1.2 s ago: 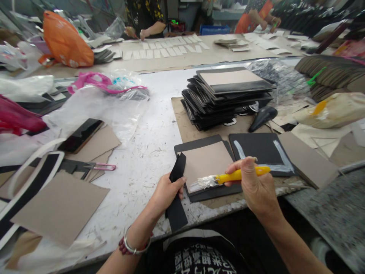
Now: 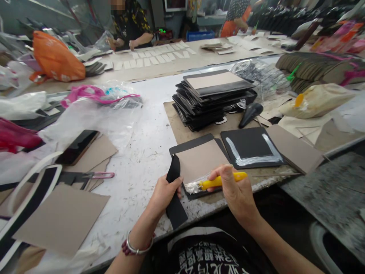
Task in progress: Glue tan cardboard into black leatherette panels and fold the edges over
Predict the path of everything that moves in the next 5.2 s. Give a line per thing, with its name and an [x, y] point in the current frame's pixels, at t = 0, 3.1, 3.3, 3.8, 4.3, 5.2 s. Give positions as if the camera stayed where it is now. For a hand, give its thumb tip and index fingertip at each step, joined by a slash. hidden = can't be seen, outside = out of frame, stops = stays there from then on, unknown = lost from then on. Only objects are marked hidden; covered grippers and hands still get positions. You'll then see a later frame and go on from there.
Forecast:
yellow glue brush: [217, 182] [246, 198] [245, 179] [248, 167] [272, 154] [262, 166]
bunch of black strips: [174, 193] [177, 214] [177, 218] [180, 206] [168, 203] [180, 206]
single black strip: hidden [210, 204] [209, 187] [210, 177] [197, 191] [203, 187]
left hand: [185, 176]/[180, 189] [194, 210]/[183, 235] [190, 192]/[181, 213] [190, 185]/[182, 203] [183, 200]/[171, 217] [195, 213]/[192, 221]
right hand: [227, 165]/[213, 180] [230, 193]/[237, 207] [230, 177]/[240, 188] [236, 162]/[243, 173] [276, 134]/[257, 150] [234, 163]/[228, 168]

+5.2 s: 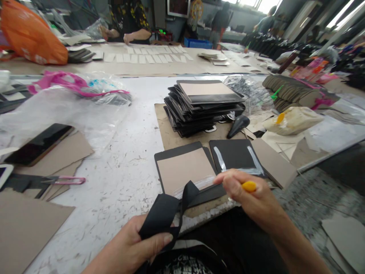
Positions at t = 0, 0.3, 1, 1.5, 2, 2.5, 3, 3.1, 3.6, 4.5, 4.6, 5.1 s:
yellow glue brush: [246, 186] [227, 216] [221, 171] [217, 172] stops
bunch of black strips: [157, 225] [163, 219] [163, 207] [163, 205] [162, 206] [161, 200] [161, 204] stops
single black strip: [185, 202] [193, 234] [191, 187] stops
left hand: [173, 234]/[169, 243] [180, 238]/[165, 258] [176, 191]/[166, 201] [175, 192]/[164, 204] stops
right hand: [219, 180]/[212, 183] [210, 227]/[216, 231] [213, 172]/[215, 176] [209, 174]/[216, 176] stops

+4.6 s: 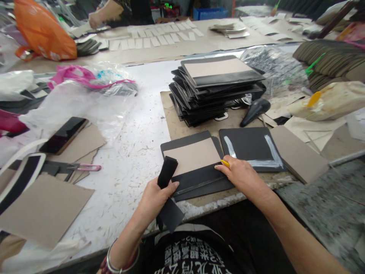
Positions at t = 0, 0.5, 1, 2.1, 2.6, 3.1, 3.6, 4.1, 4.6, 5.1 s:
yellow glue brush: [225, 163] [226, 163] [234, 160] [237, 164] [205, 154] [196, 170] [203, 194] [233, 187] [266, 182] [244, 153]
bunch of black strips: [167, 192] [167, 193] [164, 197] hidden [152, 203] [164, 205] [164, 212] [164, 212] [164, 213] [165, 200]
single black strip: [197, 177] [198, 177] [198, 176] hidden [114, 176] stops
black panel with tan cardboard: [193, 161] [193, 161] [194, 163] hidden [112, 162] stops
right hand: [217, 165]/[224, 168] [218, 165]/[224, 168] [228, 163]/[234, 165] [218, 157]/[222, 169] [208, 141]/[200, 151] [187, 160]/[191, 171] [196, 183]/[200, 198] [228, 173]/[229, 180] [265, 168]/[263, 176] [241, 146]/[240, 154]

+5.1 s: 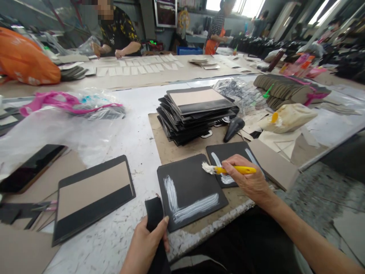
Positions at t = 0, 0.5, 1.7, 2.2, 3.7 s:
yellow glue brush: [229, 170] [239, 184] [243, 198] [199, 206] [242, 167]
bunch of black strips: [156, 232] [157, 242] [157, 251] [158, 249] [156, 245]
right hand: [225, 163]/[226, 171] [229, 173]/[233, 183] [232, 185]/[238, 197] [192, 192]/[196, 204] [242, 155]/[240, 163]

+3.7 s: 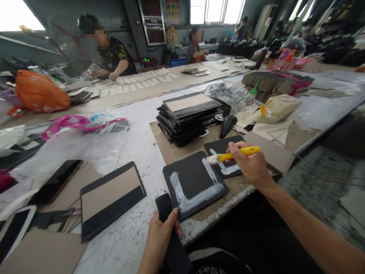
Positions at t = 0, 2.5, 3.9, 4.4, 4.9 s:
yellow glue brush: [234, 155] [279, 142] hidden [238, 180] [231, 191]
bunch of black strips: [170, 232] hidden hidden hidden [156, 216]
tan cardboard sheet: [270, 151] [269, 152] hidden [190, 187] [194, 194]
right hand: [232, 144]/[232, 152] [272, 152]/[280, 145] unknown

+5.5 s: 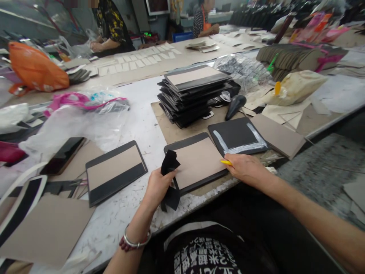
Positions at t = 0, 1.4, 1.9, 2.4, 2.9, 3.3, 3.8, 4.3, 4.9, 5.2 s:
yellow glue brush: [226, 162] hidden hidden [223, 169] stops
bunch of black strips: [170, 180] [169, 172] [169, 171] [171, 181] [169, 183] [169, 184] [169, 187] stops

